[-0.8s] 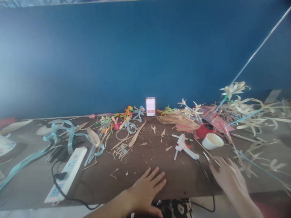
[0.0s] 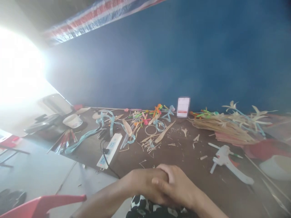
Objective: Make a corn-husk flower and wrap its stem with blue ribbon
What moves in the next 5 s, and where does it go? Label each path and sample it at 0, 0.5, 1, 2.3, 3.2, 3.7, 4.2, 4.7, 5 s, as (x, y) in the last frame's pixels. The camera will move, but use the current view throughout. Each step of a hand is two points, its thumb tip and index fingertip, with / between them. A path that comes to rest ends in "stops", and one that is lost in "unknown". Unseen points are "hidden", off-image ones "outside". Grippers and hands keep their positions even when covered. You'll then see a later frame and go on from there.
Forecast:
thin corn-husk strip: hidden hidden hidden (172, 144) (175, 148) (175, 152) (175, 149) (175, 151) (190, 158)
left hand: (173, 206)/(179, 204) (134, 130)/(135, 124) (140, 129)/(137, 130) (172, 153)/(172, 152) (172, 157)/(174, 158) (172, 160)/(173, 160) (173, 156)/(174, 156) (168, 150)/(169, 150) (149, 131)/(149, 131)
right hand: (156, 182)/(157, 176) (169, 154)/(173, 143) (154, 178)/(155, 159) (175, 154)/(175, 158) (177, 160)/(177, 162) (176, 162)/(177, 164) (176, 158)/(177, 161) (184, 161)/(185, 161) (202, 169)/(201, 169)

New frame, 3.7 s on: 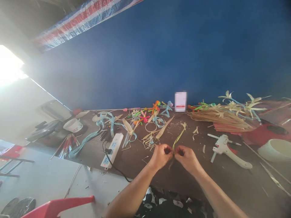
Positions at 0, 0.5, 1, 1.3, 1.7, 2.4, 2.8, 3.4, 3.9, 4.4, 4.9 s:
thin corn-husk strip: (175, 145) (174, 142) (174, 144) (189, 149) (191, 148) (175, 148) (172, 150) (172, 152) (171, 153) (179, 151) (177, 156)
left hand: (172, 153)/(173, 153) (173, 150)/(174, 150) (168, 144)/(169, 145) (148, 128)/(149, 128) (141, 121)/(142, 118) (174, 143)/(175, 144) (168, 142)/(169, 142) (170, 145)/(171, 145) (169, 145)/(170, 147) (179, 153)/(180, 156) (177, 150)/(178, 151)
right hand: (177, 155)/(178, 157) (176, 151)/(177, 154) (183, 153)/(184, 153) (200, 158)/(200, 159) (192, 152)/(194, 154) (181, 157)/(180, 160) (179, 157)/(177, 161) (178, 162)/(177, 166) (178, 161)/(179, 166) (181, 146)/(179, 147) (182, 155)/(176, 148)

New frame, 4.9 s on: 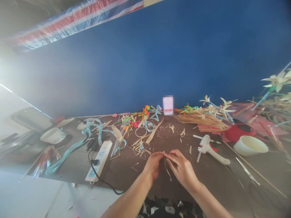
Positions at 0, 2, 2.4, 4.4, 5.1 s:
thin corn-husk strip: (165, 161) (167, 152) (167, 152) (159, 156) (161, 155)
black-handled scissors: (252, 177) (252, 177) (227, 181) hidden (245, 164)
left hand: (165, 155)/(166, 156) (166, 153)/(169, 156) (166, 153)/(169, 154) (159, 151)/(158, 150) (161, 150)/(160, 150)

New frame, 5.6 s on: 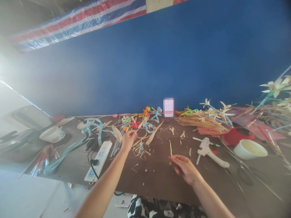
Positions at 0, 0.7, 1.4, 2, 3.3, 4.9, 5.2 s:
thin corn-husk strip: (171, 153) (170, 157) (171, 157) (166, 156) (166, 154) (170, 158) (170, 160)
left hand: (136, 132)/(137, 131) (170, 153)/(171, 153) (172, 157)/(171, 157) (168, 152)/(167, 153) (169, 156)/(169, 158) (168, 161)/(170, 163) (168, 163)/(169, 163)
right hand: (172, 157)/(171, 160) (171, 160)/(170, 162) (172, 159)/(173, 161) (176, 181)/(178, 185) (170, 159)/(171, 164) (178, 159)/(176, 163) (176, 159)/(176, 164)

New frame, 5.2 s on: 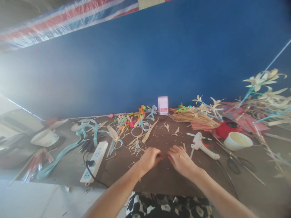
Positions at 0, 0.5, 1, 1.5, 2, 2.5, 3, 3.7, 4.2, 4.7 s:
thin corn-husk strip: (165, 157) (167, 151) (168, 151) (170, 152) (169, 152) (169, 151) (171, 153) (168, 149) (168, 150) (166, 146)
left hand: (163, 159)/(163, 160) (167, 157)/(166, 159) (169, 157)/(168, 160) (169, 158)/(170, 161) (168, 156)/(170, 159) (167, 159)/(168, 161) (169, 159)/(170, 161) (169, 154)/(170, 157) (168, 158)/(167, 160) (166, 154)/(167, 157)
right hand: (170, 155)/(170, 160) (170, 151)/(165, 149) (167, 151)/(172, 157) (169, 151)/(169, 155) (169, 154)/(165, 152) (166, 151)/(173, 157) (172, 151)/(167, 150) (170, 144)/(166, 146) (168, 145)/(173, 149) (168, 143)/(166, 145)

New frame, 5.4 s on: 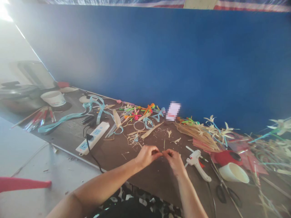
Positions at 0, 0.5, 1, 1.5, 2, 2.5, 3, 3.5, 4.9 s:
thin corn-husk strip: (164, 150) (162, 153) (162, 155) (163, 154) (165, 156) (163, 151) (161, 155) stops
left hand: (162, 155)/(161, 155) (158, 154)/(159, 156) (157, 159)/(159, 158) (161, 155)/(161, 158) (163, 160)/(162, 162) (158, 149)/(160, 148) (161, 160)/(162, 160) (161, 157)/(160, 157) (158, 155)/(159, 156)
right hand: (164, 152)/(165, 157) (167, 155)/(165, 155) (166, 151)/(167, 160) (172, 152)/(166, 149) (169, 150)/(171, 157) (167, 153)/(166, 154) (164, 154)/(162, 156) stops

